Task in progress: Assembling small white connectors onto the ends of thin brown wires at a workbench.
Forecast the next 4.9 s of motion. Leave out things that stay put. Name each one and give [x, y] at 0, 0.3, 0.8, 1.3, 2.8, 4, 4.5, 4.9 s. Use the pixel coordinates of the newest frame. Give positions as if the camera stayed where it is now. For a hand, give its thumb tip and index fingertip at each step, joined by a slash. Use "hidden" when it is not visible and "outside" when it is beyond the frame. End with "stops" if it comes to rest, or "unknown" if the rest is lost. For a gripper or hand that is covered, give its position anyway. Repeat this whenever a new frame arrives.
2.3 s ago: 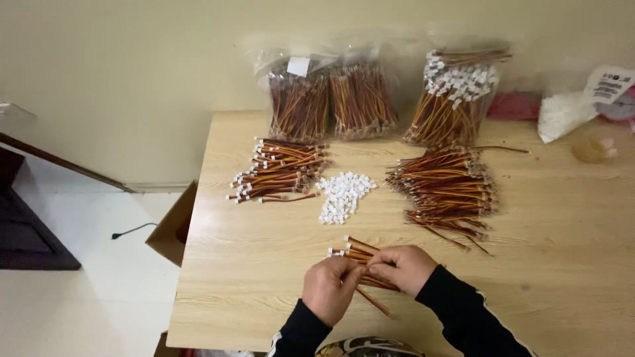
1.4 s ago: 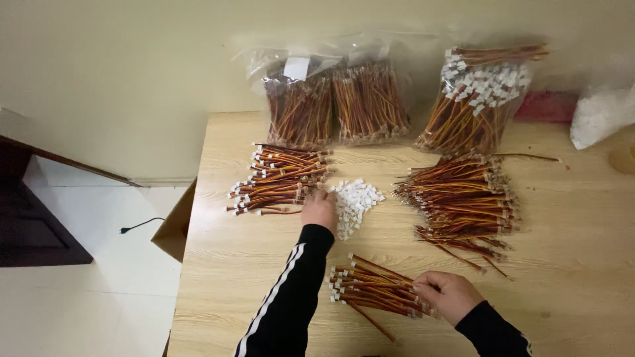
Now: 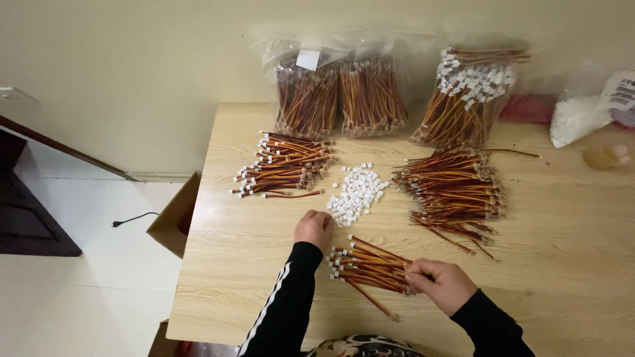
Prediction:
thin brown wire: [409, 273] [395, 256] [388, 266] [390, 265] [440, 269] [448, 266] [445, 266] [444, 269]
small white connector: [328, 218] [347, 238] [365, 256] [371, 259] [372, 260] [373, 257] stops
left hand: [329, 222]/[329, 221] [347, 238]/[346, 235] [362, 258]/[362, 248] [367, 264]/[366, 251] [368, 263]/[368, 250] [369, 262]/[368, 244] stops
right hand: [409, 277]/[409, 287] [395, 257]/[394, 264] [391, 268]/[393, 277] [390, 267]/[399, 277] [393, 259]/[401, 270] [395, 261]/[406, 274] [395, 257]/[406, 268] [393, 256]/[394, 260]

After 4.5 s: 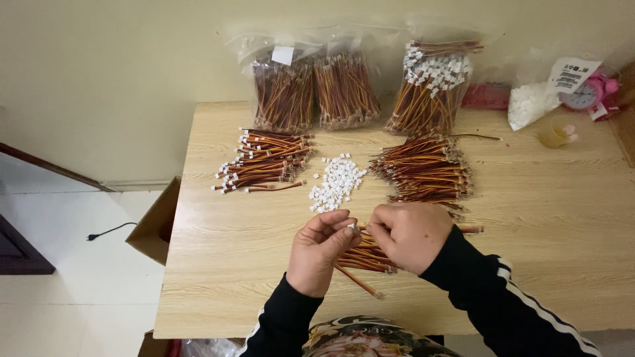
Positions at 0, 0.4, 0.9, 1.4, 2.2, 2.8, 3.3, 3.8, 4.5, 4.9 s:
thin brown wire: [417, 229] [416, 231] [418, 231] [418, 236] [436, 246] [480, 245] [499, 246] [478, 241] [400, 251] [381, 233]
small white connector: [352, 227] [350, 227] [353, 227] [356, 225] [370, 224] [405, 229] [427, 229] [406, 222] [384, 243] [369, 230]
left hand: [351, 232]/[347, 217] [350, 232]/[345, 217] [348, 230]/[345, 214] [350, 227]/[347, 212] [365, 228]/[361, 215] [399, 229]/[396, 220] [426, 237]/[421, 222] [404, 225]/[406, 215] [382, 248]/[384, 237] [367, 232]/[370, 224]
right hand: [372, 225]/[382, 235] [370, 224]/[372, 229] [367, 227]/[377, 234] [372, 226]/[377, 231] [389, 229]/[395, 237] [423, 229]/[427, 235] [441, 233]/[447, 234] [425, 227]/[432, 234] [399, 252]/[411, 258] [377, 232]/[385, 236]

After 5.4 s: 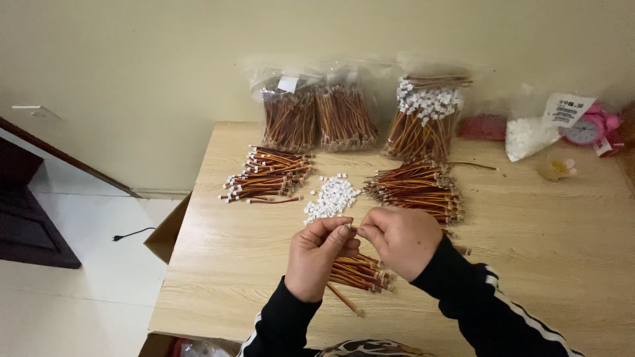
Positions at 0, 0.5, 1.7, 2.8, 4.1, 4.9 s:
thin brown wire: [409, 240] [383, 233] [370, 247] [350, 277] hidden hidden
small white connector: [349, 226] [355, 227] [358, 245] [315, 264] hidden hidden
left hand: [346, 230]/[349, 223] [349, 229]/[351, 219] [354, 241]/[355, 238] [323, 268]/[319, 258] [401, 263]/[401, 229] [390, 220]/[396, 213]
right hand: [360, 228]/[368, 237] [368, 233]/[373, 237] [363, 245]/[365, 250] [423, 252]/[433, 249] [429, 239]/[427, 243] [411, 262]/[418, 262]

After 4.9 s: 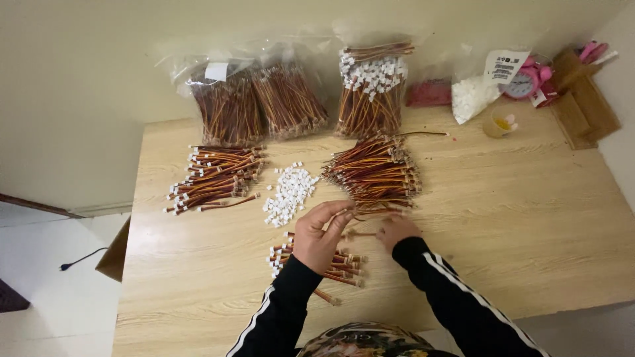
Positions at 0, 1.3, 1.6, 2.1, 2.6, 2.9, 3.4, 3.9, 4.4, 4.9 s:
thin brown wire: hidden [355, 230] [341, 243] [342, 240] [341, 252] [338, 234] [316, 241] [292, 220] [253, 218] [243, 219]
left hand: [350, 213]/[354, 204] [338, 250]/[333, 246] [328, 268]/[325, 262] [334, 258]/[335, 254] [334, 267]/[334, 264] [328, 242]/[333, 237] [313, 246]/[318, 243] [281, 241]/[288, 237] [258, 232]/[267, 226] [259, 230]/[266, 224]
right hand: [379, 239]/[386, 237] [389, 242]/[392, 234] [396, 221]/[401, 217] [384, 227]/[394, 218] [400, 218]/[406, 216] [352, 224]/[348, 216] [329, 228]/[326, 228] [344, 255]/[347, 235] [314, 253]/[314, 239] [318, 253]/[314, 257]

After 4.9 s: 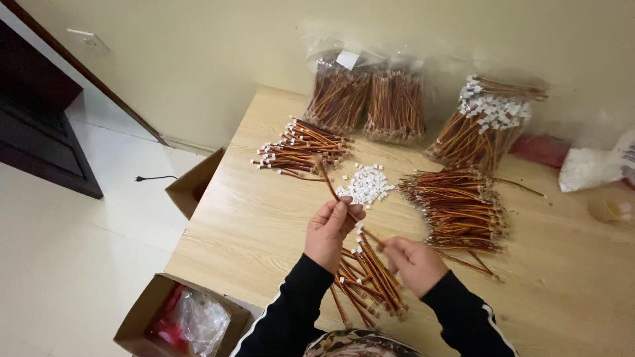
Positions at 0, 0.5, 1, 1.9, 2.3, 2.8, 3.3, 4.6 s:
thin brown wire: [331, 190] [331, 191] [385, 225] [404, 229] [407, 230] [397, 236] [398, 241] [395, 249]
left hand: [344, 205]/[351, 203] [342, 205]/[347, 199] [377, 251]/[383, 250] [374, 237]/[378, 238] [368, 239]/[371, 240] [365, 233]/[368, 232] [405, 248]/[401, 226] [380, 245]/[383, 248]
right hand: [386, 249]/[378, 252] [371, 281]/[368, 282] [402, 207]/[396, 202] [439, 214]/[436, 219] [454, 218]/[452, 220] [431, 233]/[431, 237] [415, 242]/[422, 246] [407, 248]/[407, 251]

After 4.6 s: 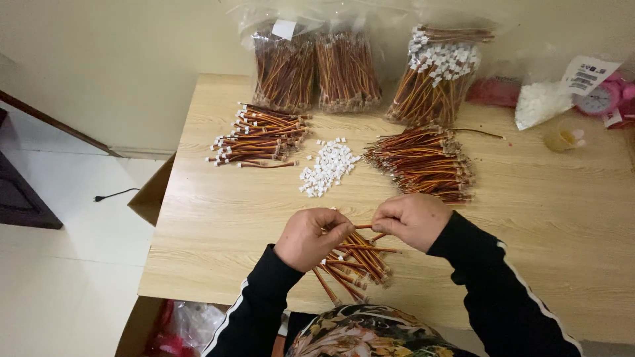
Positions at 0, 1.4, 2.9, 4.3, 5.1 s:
small white connector: hidden hidden [308, 163] [346, 212] [352, 217]
left hand: [347, 227]/[351, 229] [353, 213]/[352, 213] [307, 166]/[308, 161] [337, 207]/[349, 201] [342, 214]/[351, 206]
right hand: [374, 224]/[375, 227] [364, 214]/[364, 222] [367, 218]/[370, 227] [367, 221]/[369, 227] [367, 224]/[374, 233]

